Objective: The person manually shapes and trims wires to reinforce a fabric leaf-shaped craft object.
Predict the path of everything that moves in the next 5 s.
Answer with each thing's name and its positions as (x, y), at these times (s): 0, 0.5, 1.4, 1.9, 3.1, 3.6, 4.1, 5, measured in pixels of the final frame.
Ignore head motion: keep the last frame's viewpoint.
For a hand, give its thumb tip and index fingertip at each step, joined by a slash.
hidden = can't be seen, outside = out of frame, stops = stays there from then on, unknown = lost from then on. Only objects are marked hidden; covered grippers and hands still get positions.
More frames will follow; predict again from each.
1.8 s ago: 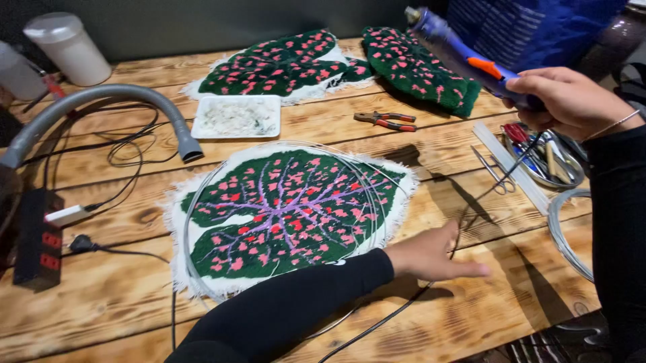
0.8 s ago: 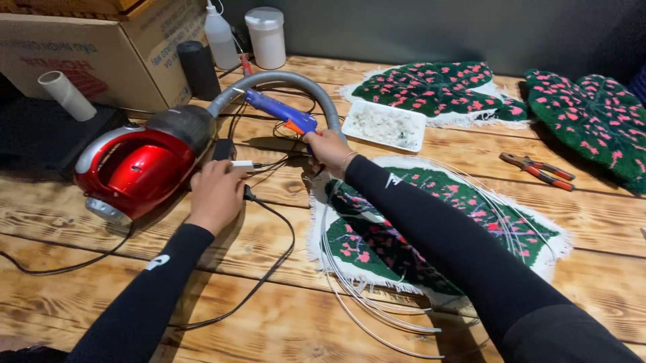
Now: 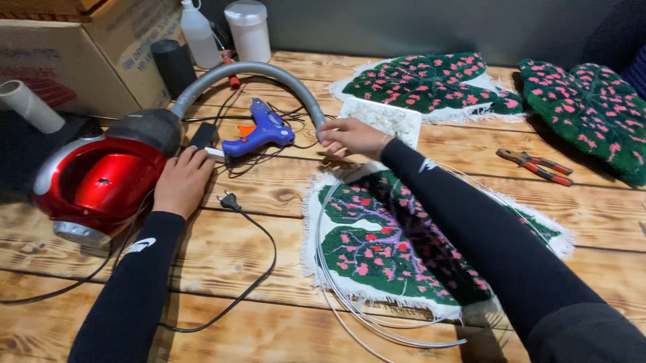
blue hot glue gun: (264, 131) (229, 122) (252, 135) stops
coil of silver wire: (414, 257) (414, 257) (438, 247) (458, 257) (408, 305) (389, 289) (384, 286) (365, 293)
left hand: (201, 175)/(207, 163) (261, 148)/(253, 132) (358, 160)/(350, 147) (341, 154)/(341, 147) (330, 189)/(328, 181) (303, 175)/(302, 172) (289, 163)/(284, 165) (260, 171)/(259, 175)
right hand: (324, 133)/(319, 132) (444, 157)/(446, 151) (468, 172)/(470, 162) (496, 179)/(479, 178) (514, 216)/(501, 208) (494, 222)/(474, 219) (478, 218)/(462, 228) (469, 216)/(454, 205)

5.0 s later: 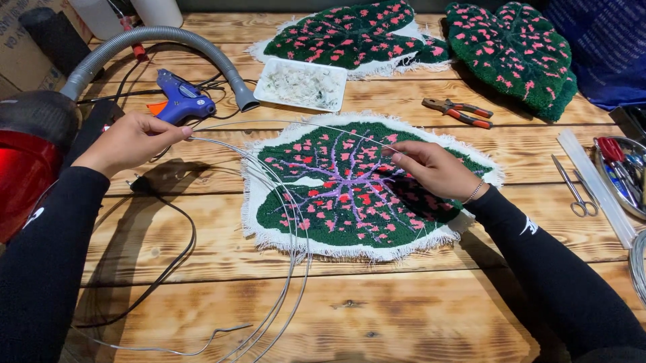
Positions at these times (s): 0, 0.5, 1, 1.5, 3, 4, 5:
coil of silver wire: (257, 222) (209, 216) (309, 118) (415, 121) (388, 157) (387, 154) (366, 145)
green fabric leaf with purple veins: (361, 186) (361, 186) (361, 186) (361, 186) (373, 193) (366, 181) (366, 181)
white tray of fluff: (301, 86) (301, 86) (301, 86) (301, 86) (301, 86) (251, 51) (314, 34)
left hand: (186, 137)/(189, 143) (153, 88)/(159, 116) outside/(198, 15) (304, 130)/(317, 125) (281, 116)/(279, 118) (232, 72)/(237, 80) (300, 50)/(307, 55)
right hand: (396, 159)/(385, 152) (422, 127)/(362, 156) (485, 32)/(451, 83) (476, 156)/(528, 149) (449, 178)/(444, 149) (446, 176)/(439, 145) (430, 160)/(425, 131)

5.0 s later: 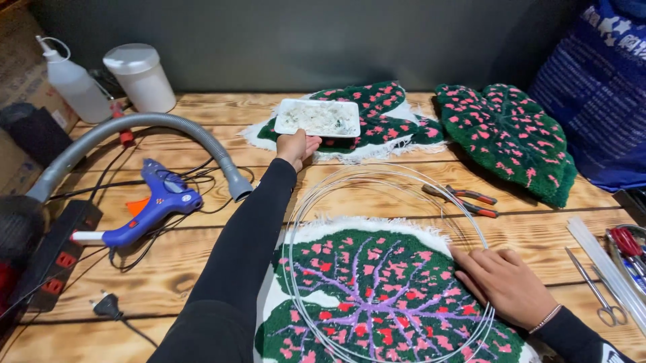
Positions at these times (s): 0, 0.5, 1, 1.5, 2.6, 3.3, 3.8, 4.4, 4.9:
coil of silver wire: (389, 267) (389, 267) (366, 267) (366, 275) (371, 266) (444, 164) (477, 173) (479, 188) (459, 233)
white tray of fluff: (318, 118) (331, 110) stops
red and black pliers: (460, 199) (460, 199) (460, 199) (457, 190) (490, 225) stops
left hand: (302, 131)/(309, 135) (334, 152)/(320, 167) (281, 200)/(278, 198) (273, 228)/(269, 208) (283, 178)/(289, 178) (332, 244)/(343, 249) (262, 199)/(269, 217) (266, 207)/(272, 212) (293, 248)/(292, 241)
right hand: (459, 280)/(450, 245) (456, 271)/(447, 240) (464, 271)/(456, 224) (462, 206)/(467, 187) (437, 181)/(441, 186) (546, 136)/(545, 142) (570, 172)/(574, 181) (578, 183)/(577, 191) (502, 216)/(501, 201)

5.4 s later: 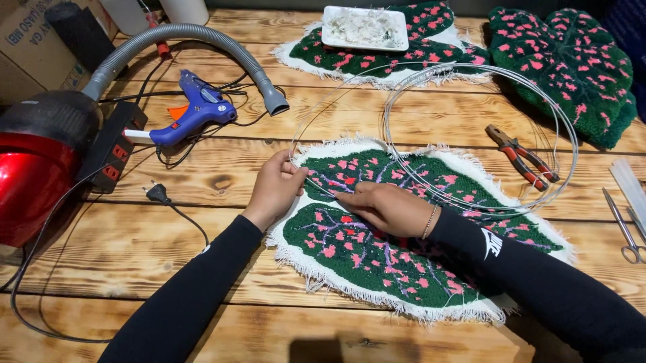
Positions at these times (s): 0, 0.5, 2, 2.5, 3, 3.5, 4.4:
red and black pliers: (520, 157) (520, 157) (520, 157) (520, 157) (510, 146) (534, 99) (372, 188)
left hand: (306, 170)/(302, 157) (313, 183)/(282, 147) (290, 181)/(269, 142) (292, 176)/(274, 138) (295, 178)/(280, 140) (296, 178)/(280, 140) (334, 205)/(335, 197)
right hand: (353, 213)/(336, 197) (348, 213)/(324, 202) (363, 198)/(363, 190) (365, 201)/(372, 194) (502, 161)/(524, 155) (529, 112)/(528, 111) (370, 198)/(374, 181)

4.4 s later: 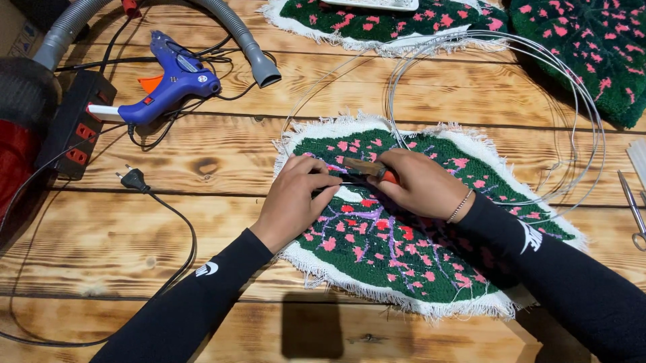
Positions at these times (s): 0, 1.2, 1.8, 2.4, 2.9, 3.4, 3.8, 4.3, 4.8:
red and black pliers: (378, 172) (379, 187) (376, 192) (376, 194) (385, 201) (379, 205) (395, 214) (408, 213) (389, 198)
right hand: (376, 183)/(381, 165) (391, 192)/(405, 179) (382, 208)/(400, 189) (377, 211)/(398, 199) (385, 221)/(410, 204) (377, 224)/(404, 216) (383, 241)/(419, 226) (399, 240)/(428, 219) (408, 207)/(408, 202)

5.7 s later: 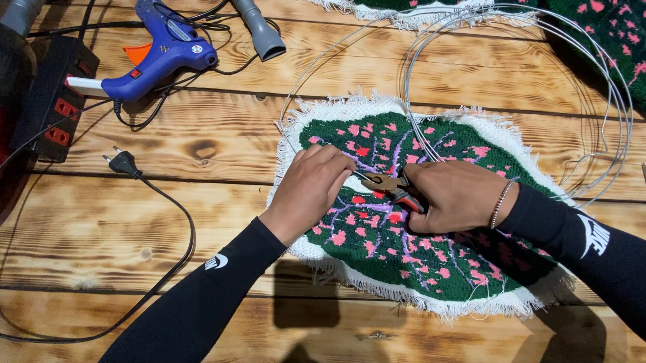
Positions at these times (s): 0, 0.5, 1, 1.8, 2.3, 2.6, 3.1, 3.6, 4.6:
red and black pliers: (398, 189) (397, 187) (398, 184) (419, 181) (421, 184) (417, 185) (413, 183) (415, 183) (411, 190)
left hand: (349, 174)/(349, 169) (349, 176)/(351, 170) (348, 178)/(352, 170) (340, 180)/(353, 169) (335, 188)/(356, 179) (337, 184)/(355, 177) (345, 185)/(357, 176) (366, 188)/(362, 181) (369, 190)/(369, 180)
right hand: (413, 220)/(420, 190) (416, 215)/(417, 178) (417, 208)/(417, 175) (437, 206)/(444, 176) (443, 190)/(437, 178) (420, 206)/(439, 180) (426, 197)/(425, 169) (425, 203)/(428, 175) (420, 209)/(433, 184)

